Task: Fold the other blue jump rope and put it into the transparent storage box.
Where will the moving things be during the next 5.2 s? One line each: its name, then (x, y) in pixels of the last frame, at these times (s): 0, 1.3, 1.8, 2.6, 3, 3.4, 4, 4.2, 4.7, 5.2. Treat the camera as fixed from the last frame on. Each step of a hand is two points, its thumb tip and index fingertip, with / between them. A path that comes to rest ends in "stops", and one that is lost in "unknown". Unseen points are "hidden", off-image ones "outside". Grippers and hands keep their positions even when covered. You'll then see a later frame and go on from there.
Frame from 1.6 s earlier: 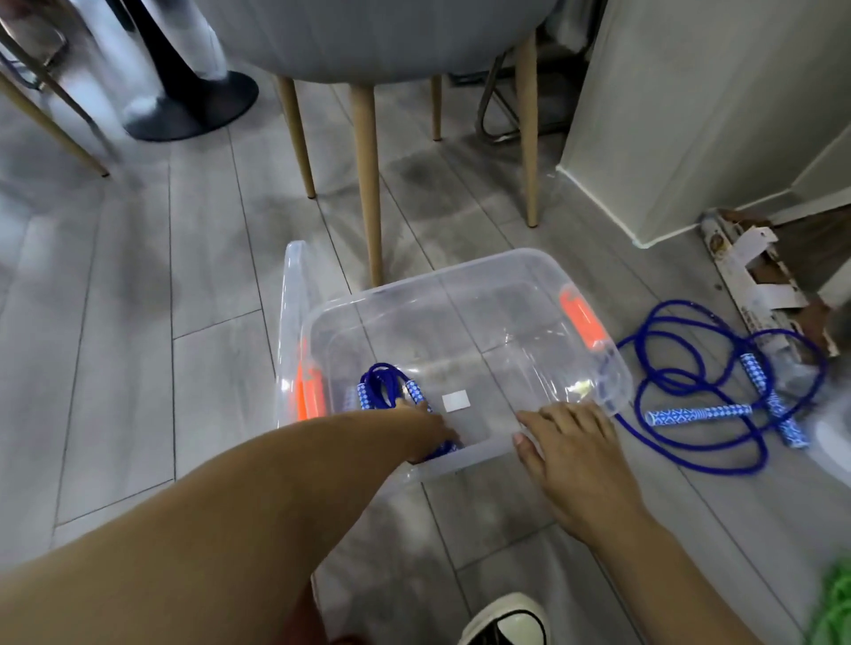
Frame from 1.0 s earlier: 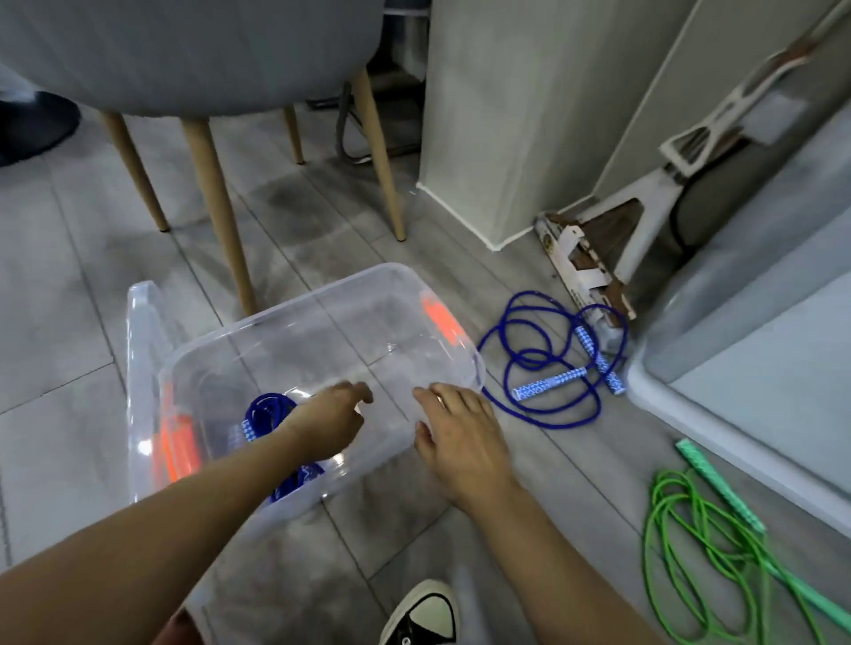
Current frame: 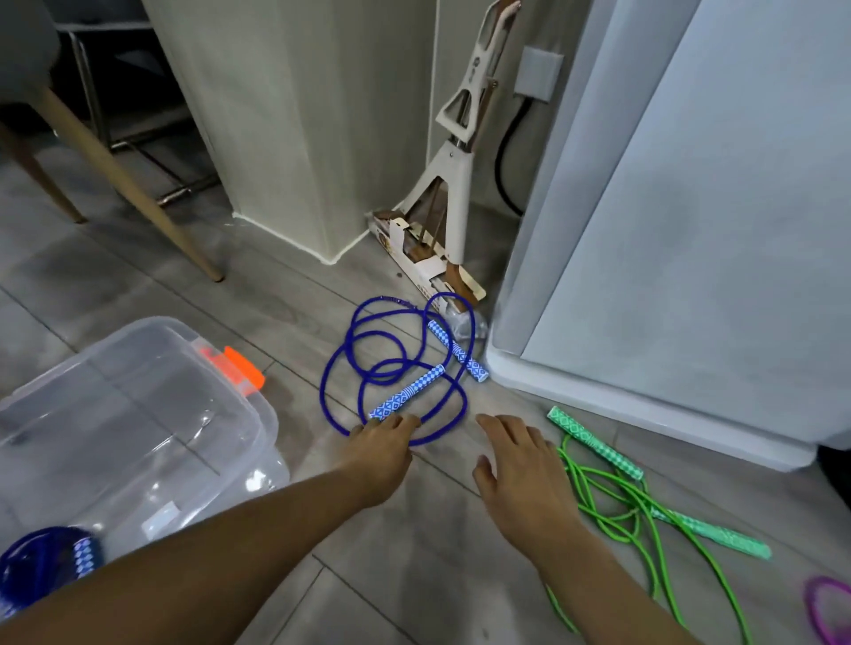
blue jump rope with patterned handles: (402, 366) (391, 382) (401, 418) (395, 501) (398, 499) (390, 511) (413, 525) (425, 569) (492, 644) hidden
left hand: (403, 444)/(414, 418) (402, 544)/(388, 534) (400, 569)/(398, 540) outside (420, 555)/(427, 515) (423, 622)/(420, 596) (450, 537)/(466, 532) (465, 496)/(471, 514) (574, 246)/(620, 354) unknown
right hand: (481, 466)/(479, 424) (459, 408)/(446, 394) (500, 466)/(491, 446) (510, 617)/(509, 598) (477, 564)/(476, 560) (422, 524)/(449, 523) (449, 514)/(449, 512) (493, 492)/(488, 499) outside unknown

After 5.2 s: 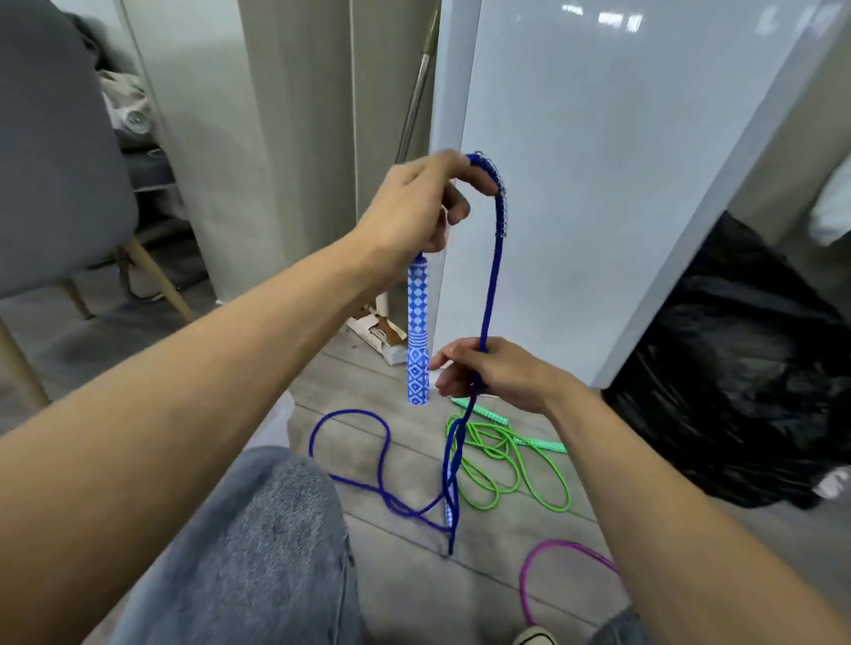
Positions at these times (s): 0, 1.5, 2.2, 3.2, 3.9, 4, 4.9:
blue jump rope with patterned handles: (459, 426) (496, 423) (527, 394) (501, 362) (477, 340) (470, 338) (511, 339)
left hand: (459, 166)/(490, 197) (484, 269)/(497, 299) (495, 278)/(501, 292) (495, 295)/(512, 298) (403, 263)/(415, 265) (382, 265)/(393, 265) (509, 307)/(518, 318)
right hand: (447, 349)/(435, 366) (517, 320)/(533, 276) (521, 306)/(515, 311) (519, 306)/(504, 317) (506, 363)/(516, 390) (518, 373)/(527, 399) (529, 316)/(524, 336)

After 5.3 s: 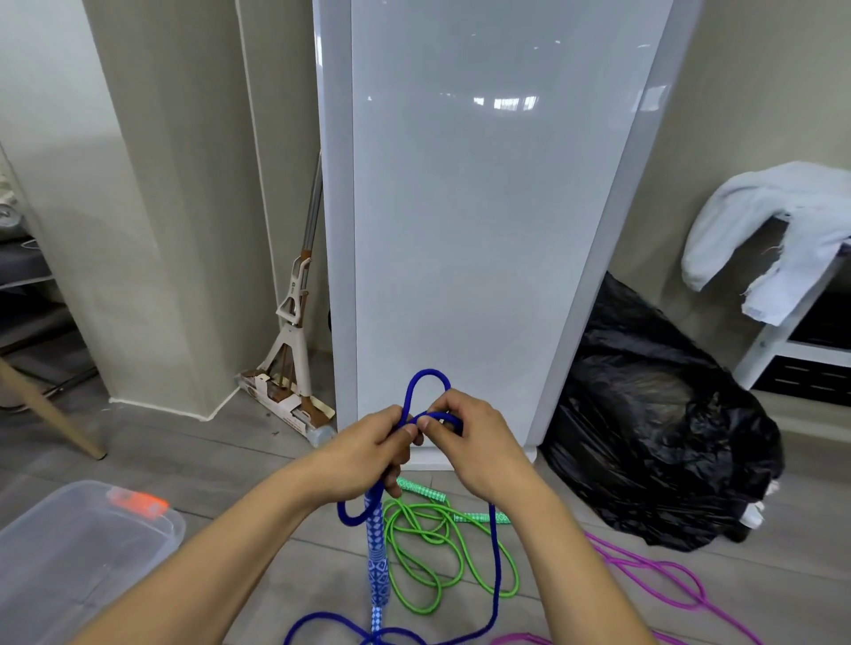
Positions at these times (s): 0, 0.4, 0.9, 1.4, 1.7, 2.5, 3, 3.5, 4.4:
blue jump rope with patterned handles: (406, 446) (402, 427) (393, 417) (291, 394) (354, 399) (436, 413) (355, 404) (389, 405) (427, 422)
left hand: (415, 426)/(416, 444) (420, 421)/(423, 437) (401, 410)/(407, 428) (276, 376)/(290, 376) (351, 385)/(368, 391) (441, 402)/(451, 415) (340, 379)/(349, 382) (397, 384)/(403, 393) (434, 418)/(430, 432)
right hand: (422, 416)/(427, 427) (429, 406)/(427, 416) (431, 405)/(431, 421) (460, 427)/(462, 452) (453, 385)/(444, 405) (446, 417)/(428, 420) (444, 464)/(451, 490) (460, 419)/(461, 440) (461, 415)/(463, 432)

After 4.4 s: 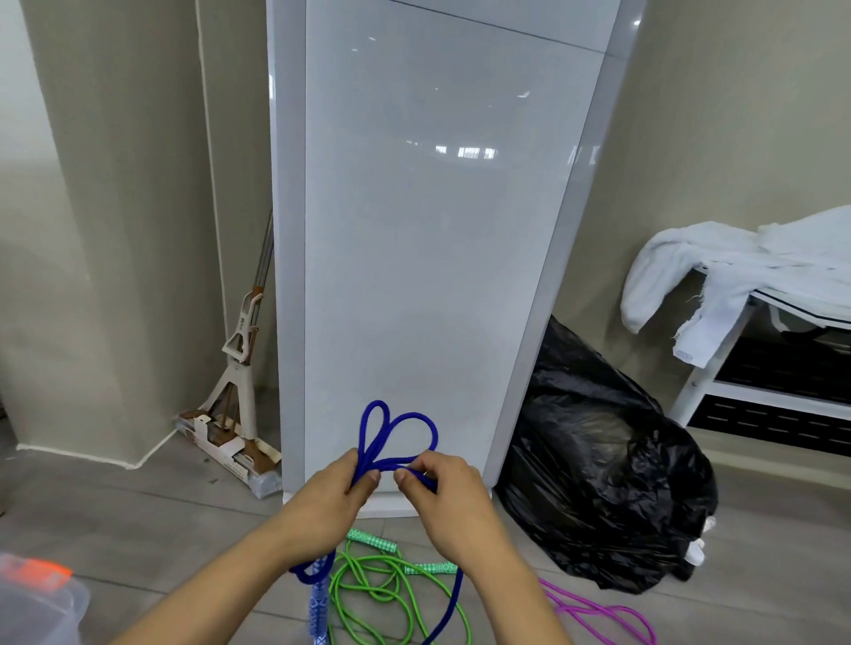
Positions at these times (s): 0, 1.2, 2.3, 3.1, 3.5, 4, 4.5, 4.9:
blue jump rope with patterned handles: (366, 472) (370, 473) (244, 435) (362, 482) (352, 485) (356, 507) (255, 437) (324, 458)
left hand: (374, 467)/(369, 483) (374, 456)/(386, 458) (256, 419)/(264, 421) (383, 468)/(382, 487) (373, 489)/(372, 494) (374, 503)/(369, 525) (260, 423)/(272, 439) (330, 436)/(342, 447)
right hand: (401, 465)/(403, 482) (398, 448)/(395, 468) (411, 498)/(414, 518) (399, 460)/(397, 465) (391, 475)/(397, 479) (387, 484)/(394, 477) (442, 459)/(441, 476) (383, 453)/(382, 475)

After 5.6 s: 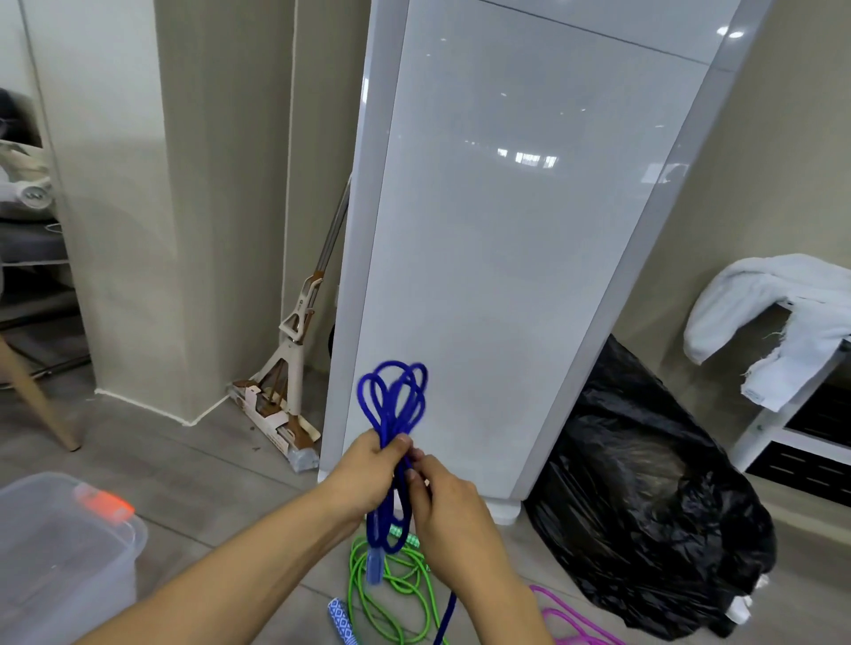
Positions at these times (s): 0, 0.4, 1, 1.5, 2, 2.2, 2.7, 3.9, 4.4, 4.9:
blue jump rope with patterned handles: (392, 452) (296, 416) (391, 447) (413, 473) (373, 437) (332, 412) (332, 409) (333, 415) (325, 407) (416, 467)
left hand: (397, 431)/(407, 440) (299, 392)/(308, 403) (414, 432)/(422, 428) (427, 478)/(424, 484) (378, 433)/(364, 447) (343, 399)/(343, 420) (341, 395)/(348, 397) (340, 393)/(347, 402) (342, 390)/(350, 404) (434, 463)/(442, 464)
right hand: (409, 468)/(403, 481) (426, 511)/(430, 543) (438, 463)/(437, 480) (434, 475)/(428, 478) (464, 473)/(467, 490) (486, 471)/(483, 490) (488, 455)/(482, 484) (407, 492)/(414, 529) (455, 483)/(455, 512) (453, 459)/(448, 476)

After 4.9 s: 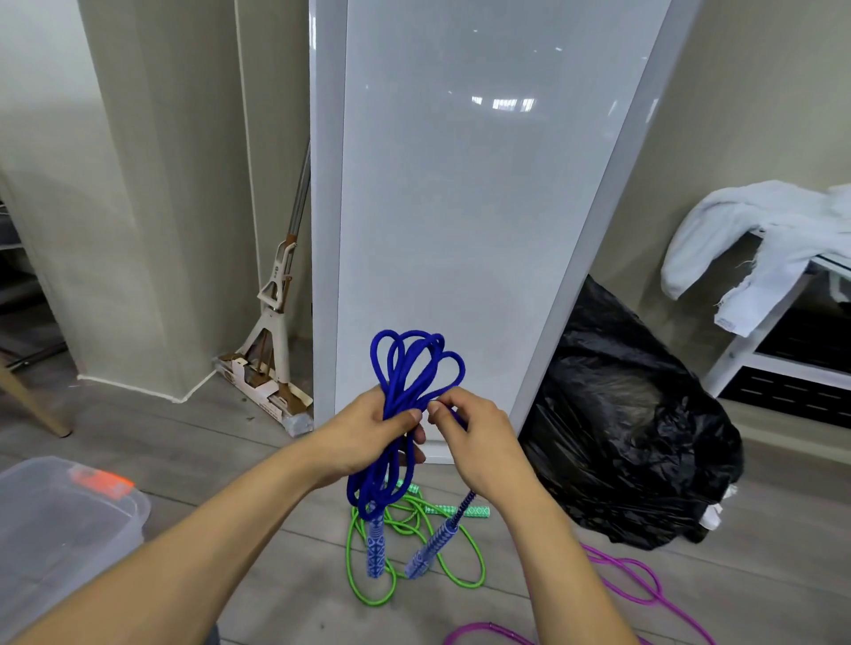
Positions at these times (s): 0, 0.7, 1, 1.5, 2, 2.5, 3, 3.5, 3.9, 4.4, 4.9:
blue jump rope with patterned handles: (399, 412) (401, 471) (452, 457) (400, 384) (382, 378) (382, 404) (397, 410) (361, 390) (348, 382) (367, 400) (438, 457)
left hand: (416, 407)/(424, 408) (382, 486)/(387, 468) (445, 491)/(450, 479) (386, 373)/(396, 374) (367, 360)/(371, 362) (380, 383)/(379, 387) (417, 393)/(414, 394) (384, 381)/(383, 382) (358, 366)/(356, 371) (369, 401)/(362, 401) (435, 471)/(452, 464)
right hand: (434, 402)/(431, 419) (418, 435)/(417, 436) (469, 427)/(461, 421) (436, 425)/(412, 438) (434, 433)/(431, 458) (476, 422)/(464, 425) (444, 413)/(430, 439) (456, 407)/(443, 421) (465, 411)/(440, 428) (466, 407)/(462, 407) (471, 415)/(469, 413)

